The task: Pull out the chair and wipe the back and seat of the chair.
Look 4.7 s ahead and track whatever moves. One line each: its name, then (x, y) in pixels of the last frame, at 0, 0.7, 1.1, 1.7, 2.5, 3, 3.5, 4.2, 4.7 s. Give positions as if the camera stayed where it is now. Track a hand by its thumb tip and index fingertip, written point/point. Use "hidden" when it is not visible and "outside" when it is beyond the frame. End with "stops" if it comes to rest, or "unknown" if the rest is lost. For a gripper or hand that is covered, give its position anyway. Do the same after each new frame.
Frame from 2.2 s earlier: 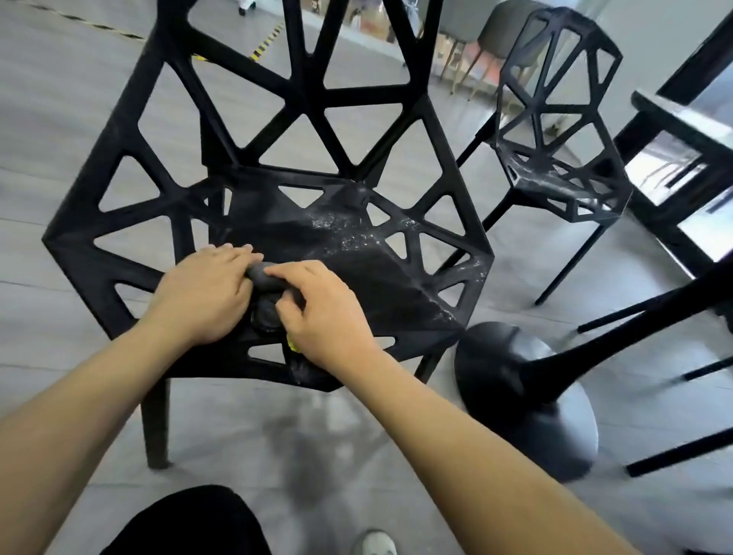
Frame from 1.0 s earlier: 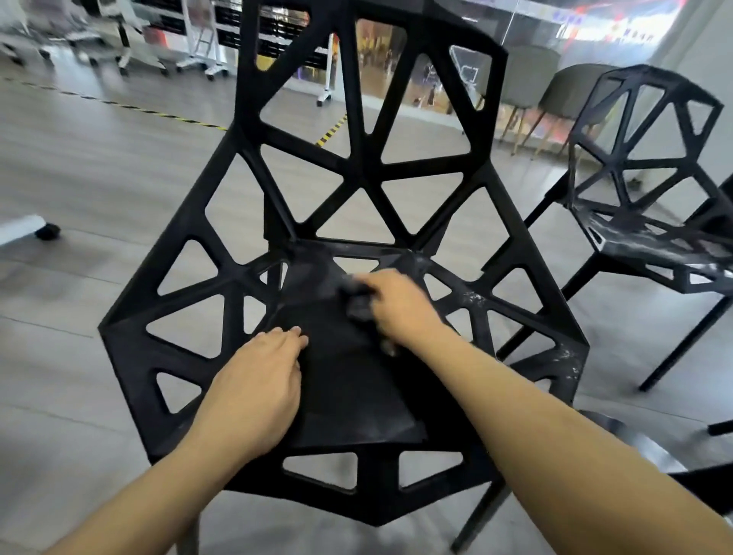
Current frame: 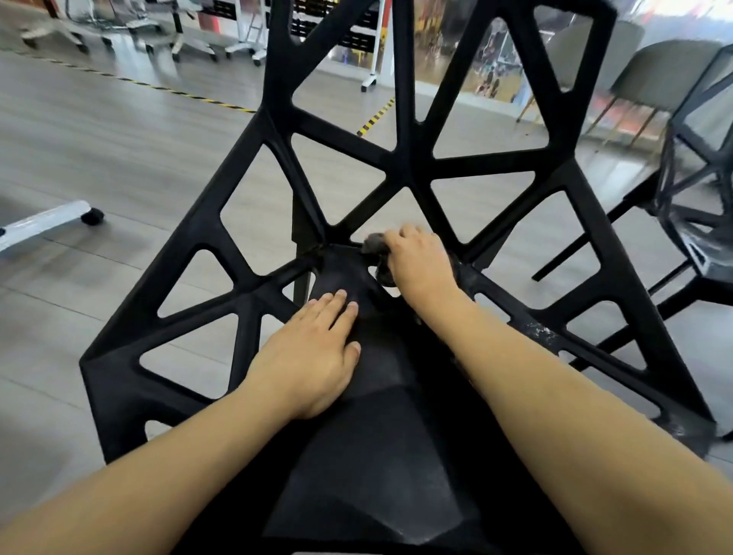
gray and yellow cloth: (381, 257) (464, 284) (484, 304) (431, 284) (479, 287) (546, 387) (465, 308) (464, 364) (551, 439)
left hand: (359, 333)/(357, 289) (358, 333)/(355, 290) (359, 332)/(354, 290) (359, 336)/(356, 292) (350, 338)/(348, 292) (345, 338)/(344, 297) (415, 342)/(410, 303) (413, 341)/(412, 308) (428, 350)/(431, 327)
right hand: (401, 261)/(397, 247) (456, 252)/(451, 245) (452, 278)/(446, 270) (429, 251)/(425, 250) (448, 265)/(445, 251) (564, 367)/(552, 354) (462, 294)/(446, 274) (466, 348)/(459, 336) (572, 436)/(545, 403)

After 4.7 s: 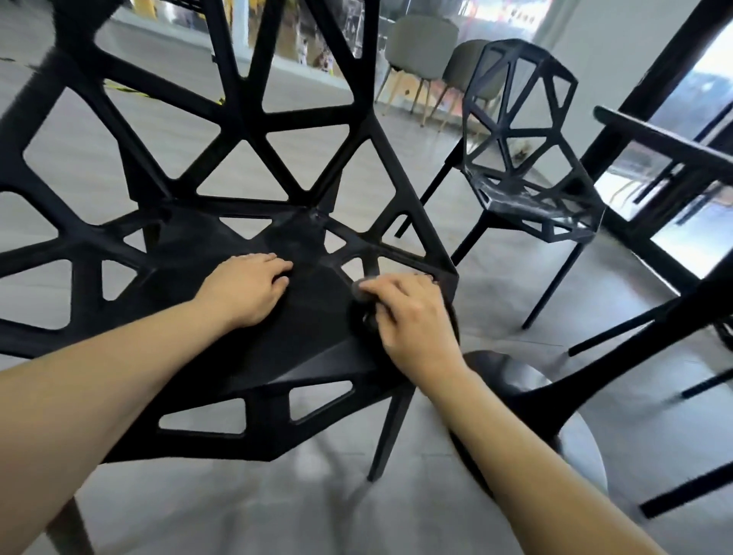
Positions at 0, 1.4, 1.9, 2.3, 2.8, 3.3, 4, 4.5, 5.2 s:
gray and yellow cloth: (372, 311) (339, 217) (327, 215) (317, 225) (309, 296) (331, 217) (192, 212) (310, 204) (325, 280)
left hand: (285, 276)/(288, 261) (288, 283)/(283, 252) (287, 283)/(284, 253) (289, 284)/(285, 252) (258, 287)/(247, 267) (263, 290)/(244, 253) (200, 255)/(183, 226) (200, 255)/(181, 224) (190, 256)/(174, 231)
right hand: (384, 305)/(366, 288) (302, 207)/(298, 201) (302, 206)/(300, 201) (301, 204)/(301, 203) (304, 288)/(287, 283) (303, 206)/(301, 201) (188, 195)/(189, 197) (279, 191)/(277, 186) (300, 254)/(306, 254)

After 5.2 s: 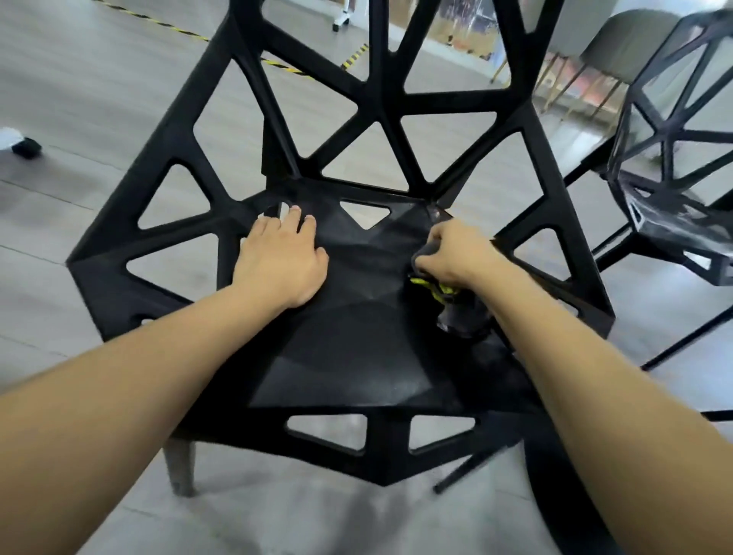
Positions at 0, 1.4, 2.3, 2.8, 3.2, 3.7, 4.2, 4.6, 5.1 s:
gray and yellow cloth: (444, 292) (185, 296) (391, 399) (366, 388) (430, 372) (580, 293) (505, 138) (555, 254) (462, 272)
left hand: (317, 244)/(304, 215) (117, 290)/(135, 242) (282, 323)/(298, 285) (324, 370)/(327, 329) (360, 341)/(330, 346) (447, 301)/(436, 264) (435, 312)/(424, 288) (443, 298)/(436, 264) (356, 278)/(359, 247)
right hand: (423, 259)/(429, 259) (169, 343)/(183, 299) (405, 420)/(418, 377) (368, 406)/(378, 363) (432, 390)/(435, 353) (576, 291)/(611, 250) (515, 104)/(535, 95) (560, 232)/(585, 214) (469, 280)/(471, 247)

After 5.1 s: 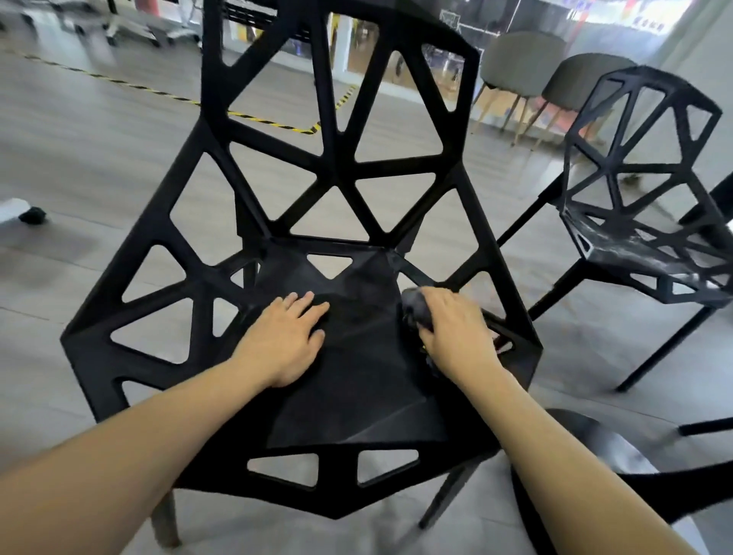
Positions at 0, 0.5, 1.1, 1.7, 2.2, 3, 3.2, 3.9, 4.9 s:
gray and yellow cloth: (417, 315) (339, 253) (254, 284) (200, 354) (376, 377) (364, 400) (338, 367) (426, 294) hidden
left hand: (321, 327)/(325, 298) (314, 315)/(317, 303) (139, 301)/(116, 251) (142, 317)/(161, 265) (170, 332)/(164, 346) (253, 392)/(260, 371) (287, 397)/(290, 366) (336, 312)/(332, 286) unknown
right hand: (424, 321)/(423, 291) (334, 268)/(342, 247) (260, 302)/(259, 272) (201, 381)/(215, 338) (368, 390)/(384, 380) (358, 414)/(376, 392) (338, 375)/(355, 346) (435, 337)/(421, 277) unknown

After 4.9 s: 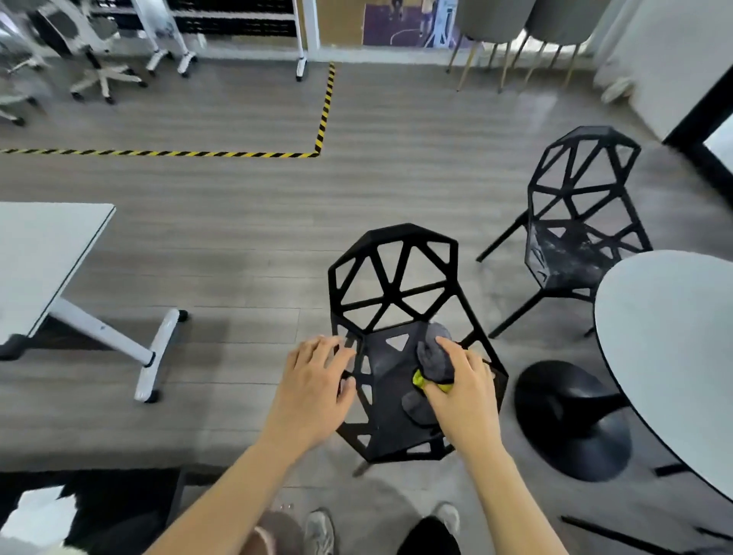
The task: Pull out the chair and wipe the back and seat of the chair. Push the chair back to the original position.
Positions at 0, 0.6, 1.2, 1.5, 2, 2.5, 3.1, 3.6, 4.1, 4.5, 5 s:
black lattice chair: (399, 355) (399, 355) (399, 355) (399, 355) (399, 355) (404, 353) (400, 365) (387, 394) (411, 412) (427, 432) (437, 437)
gray and yellow cloth: (431, 368) (396, 312) (329, 241) (346, 245) (354, 237) (349, 245) (344, 270) (308, 333) (332, 395) (362, 476) (391, 499)
left hand: (348, 379)/(347, 357) (316, 299)/(325, 283) (269, 196)/(282, 186) (311, 193)/(328, 187) (349, 201)/(366, 202) (387, 225)/(401, 237) (371, 231)/(389, 249) (329, 275)/(346, 290) (336, 328)/(349, 328) (345, 379)/(358, 368) (361, 407)/(360, 389)
right hand: (425, 380)/(440, 341) (390, 319)/(411, 286) (321, 245)/(349, 227) (337, 247)/(366, 237) (349, 232)/(375, 240) (341, 236)/(364, 250) (322, 263)/(346, 264) (282, 333)/(307, 329) (304, 405)/(330, 390) (334, 487)/(368, 466) (360, 523)/(386, 490)

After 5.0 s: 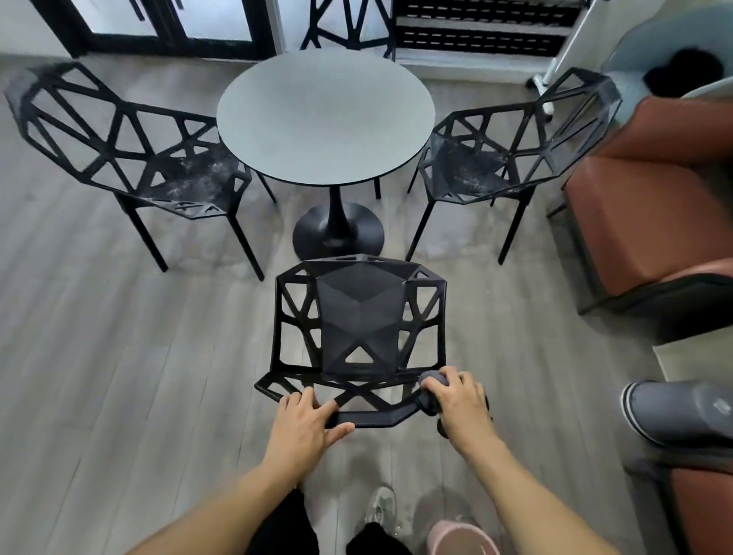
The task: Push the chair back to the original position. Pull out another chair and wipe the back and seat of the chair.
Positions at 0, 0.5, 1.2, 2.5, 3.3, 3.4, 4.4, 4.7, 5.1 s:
black lattice chair: (360, 346) (345, 337) (361, 319) (361, 319) (361, 319) (361, 319) hidden hidden hidden
gray and yellow cloth: (433, 392) (413, 378) (382, 321) (94, 137) (96, 80) (107, 84) (186, 122) (195, 131) (199, 131)
left hand: (352, 422)/(328, 425) (339, 405)/(315, 401) (299, 359)/(300, 335) outside/(3, 145) (36, 101)/(43, 98) (47, 106)/(53, 103) (139, 176)/(120, 175) (140, 188)/(132, 196) (118, 182)/(120, 188)
right hand: (454, 426)/(426, 397) (435, 387)/(411, 371) (398, 351)/(382, 306) (101, 154)/(88, 113) (101, 94)/(92, 64) (111, 96)/(103, 70) (188, 124)/(182, 113) (194, 133)/(192, 123) (197, 133)/(200, 123)

